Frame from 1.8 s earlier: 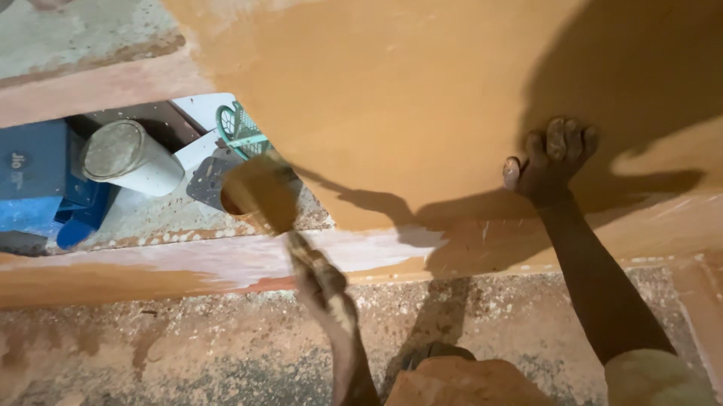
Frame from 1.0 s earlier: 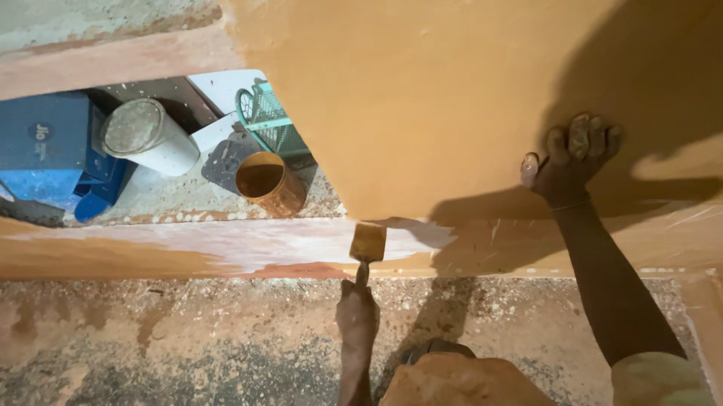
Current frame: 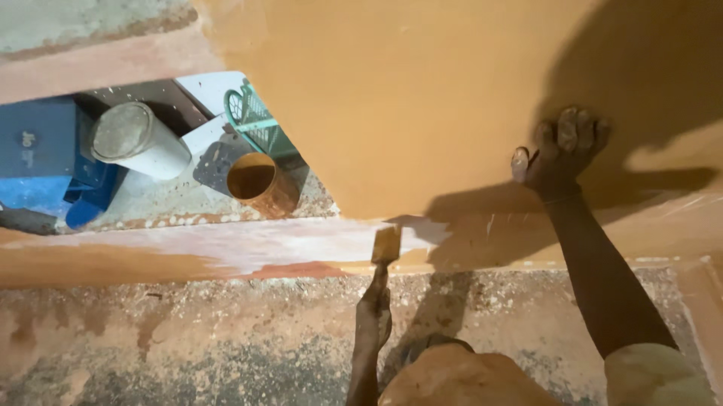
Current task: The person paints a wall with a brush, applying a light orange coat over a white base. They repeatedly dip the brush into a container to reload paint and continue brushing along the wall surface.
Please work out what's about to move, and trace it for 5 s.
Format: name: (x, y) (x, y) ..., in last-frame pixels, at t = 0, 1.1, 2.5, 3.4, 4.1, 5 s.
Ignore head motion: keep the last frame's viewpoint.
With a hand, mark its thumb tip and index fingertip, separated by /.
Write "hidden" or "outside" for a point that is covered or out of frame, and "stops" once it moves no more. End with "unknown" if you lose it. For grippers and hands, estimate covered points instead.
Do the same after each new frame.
wide paintbrush coated in orange paint: (384, 258) (403, 234) (406, 143) (467, 174) (449, 201) (393, 212)
left hand: (373, 277)/(383, 256) (393, 266)/(405, 245) (407, 225)/(402, 186) (462, 224)/(460, 190) (422, 255)/(438, 244) (386, 257)/(387, 240)
right hand: (522, 149)/(546, 136) (523, 148)/(548, 127) (516, 147)/(538, 122) (518, 152)/(541, 125) (524, 148)/(547, 129) (533, 145)/(559, 128)

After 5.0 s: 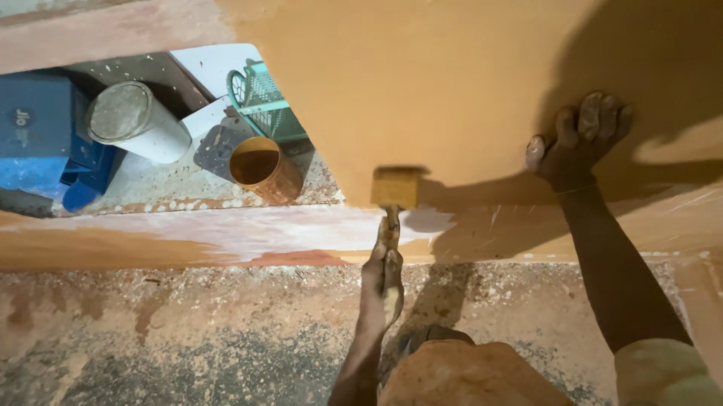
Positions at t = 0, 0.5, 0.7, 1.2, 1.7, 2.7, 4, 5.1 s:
wide paintbrush coated in orange paint: (393, 202) (383, 219) (368, 247) (472, 241) (346, 240) (385, 225) (374, 213) (320, 217)
left hand: (386, 248)/(387, 231) (377, 254)/(376, 231) (370, 281)/(358, 259) (442, 263)/(445, 241) (360, 274)/(357, 260) (387, 264)/(386, 255) (375, 256)/(369, 238) (346, 265)/(337, 242)

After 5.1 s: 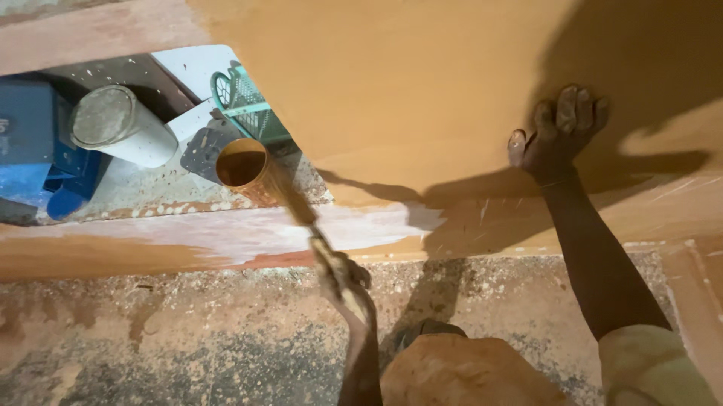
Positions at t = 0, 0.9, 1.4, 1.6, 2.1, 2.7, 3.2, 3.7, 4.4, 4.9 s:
wide paintbrush coated in orange paint: (306, 218) (344, 198) (420, 173) (535, 178) (213, 200) (346, 215) (343, 207) (372, 194) (402, 159) (412, 223)
left hand: (334, 265)/(324, 243) (360, 250)/(355, 232) (430, 230)/(435, 208) (487, 242)/(506, 227) (284, 256)/(248, 223) (349, 256)/(341, 230) (326, 259)/(323, 235) (375, 240)/(368, 214) (382, 253)/(389, 218) (414, 261)/(414, 239)

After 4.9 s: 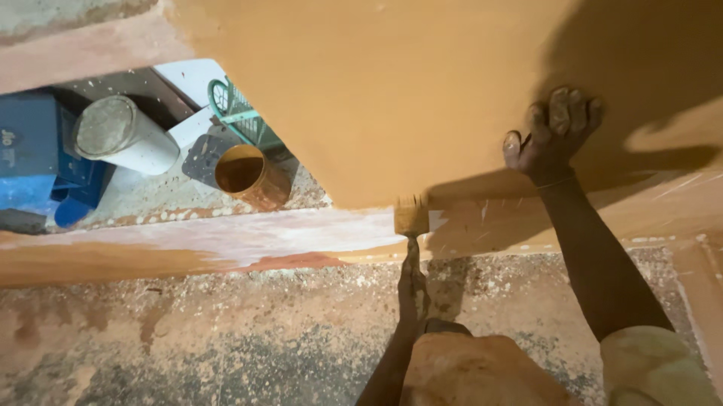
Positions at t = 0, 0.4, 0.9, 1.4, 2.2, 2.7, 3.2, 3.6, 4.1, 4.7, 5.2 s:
wide paintbrush coated in orange paint: (411, 230) (435, 219) (453, 167) (440, 238) (472, 212) (498, 238) (597, 133) (501, 227) (619, 111) (583, 225) (406, 227)
left hand: (413, 268)/(413, 245) (429, 273)/(436, 251) (446, 227)/(453, 204) (435, 282)/(431, 263) (463, 264)/(468, 250) (425, 195)/(405, 155) (415, 190)/(394, 152) (412, 192)/(389, 151) (399, 199)/(386, 152) (363, 198)/(342, 159) (327, 196)/(300, 171)
right hand: (514, 133)/(536, 110) (511, 134)/(535, 112) (512, 139)/(535, 110) (512, 138)/(535, 108) (488, 238)/(469, 227) (494, 239)/(476, 239) (626, 183)/(585, 163) (512, 231)/(494, 215) (614, 180)/(585, 152) (568, 240)/(560, 231) (438, 254)/(431, 235)

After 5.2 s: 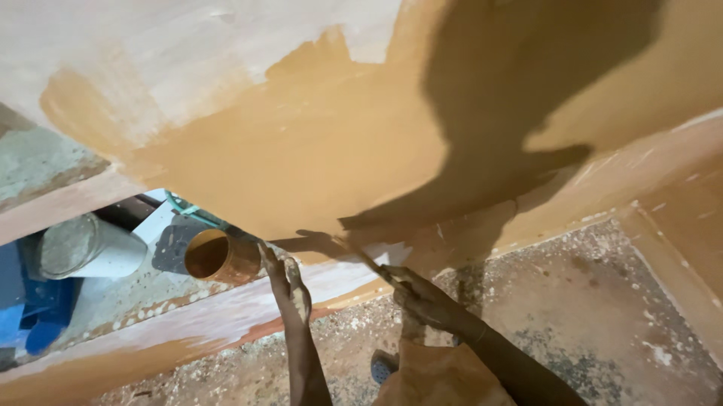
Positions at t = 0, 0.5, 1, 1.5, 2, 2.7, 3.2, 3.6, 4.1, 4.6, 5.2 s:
wide paintbrush coated in orange paint: (373, 265) (557, 189) (390, 210) (440, 198) (406, 184) (355, 296) (290, 216) (335, 275) (402, 191) (391, 272) (434, 161)
left hand: (292, 257)/(260, 241) (289, 262)/(265, 241) (257, 267)/(254, 237) (271, 261)/(248, 231) (255, 264)/(256, 231) (263, 263)/(265, 233) (257, 261)/(270, 230) (255, 264)/(265, 232) (276, 260)/(273, 230) (299, 271)/(284, 238) (340, 255)/(322, 222)
right hand: (407, 284)/(397, 266) (533, 228)/(536, 210) (417, 255)/(408, 238) (433, 254)/(429, 225) (430, 239)/(420, 208) (365, 317)/(358, 291) (335, 281)/(321, 219) (358, 306)/(353, 282) (415, 249)/(402, 217) (401, 290)/(397, 269) (458, 228)/(455, 184)

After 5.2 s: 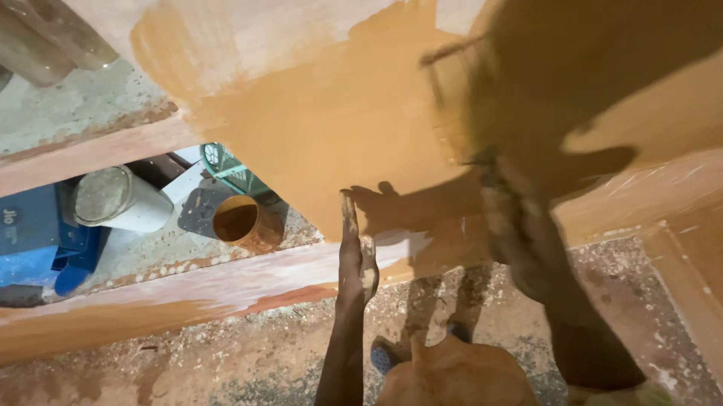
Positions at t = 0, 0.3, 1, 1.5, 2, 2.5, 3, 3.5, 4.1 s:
wide paintbrush coated in orange paint: (477, 151) (450, 252) (510, 150) (517, 199) (517, 193) (571, 205) (452, 225) (559, 191) (533, 201)
left hand: (362, 237)/(348, 203) (368, 236)/(353, 205) (393, 220)/(372, 190) (400, 224)/(376, 196) (406, 223)/(379, 194) (406, 229)/(375, 201) (394, 226)/(364, 199) (391, 229)/(362, 201) (346, 233)/(318, 204)
right hand: (493, 223)/(495, 178) (454, 277)/(454, 254) (526, 207)/(528, 175) (530, 233)/(520, 228) (523, 231)/(527, 206) (563, 235)/(559, 223) (478, 251)/(476, 249) (560, 219)/(557, 211) (507, 244)/(510, 222)

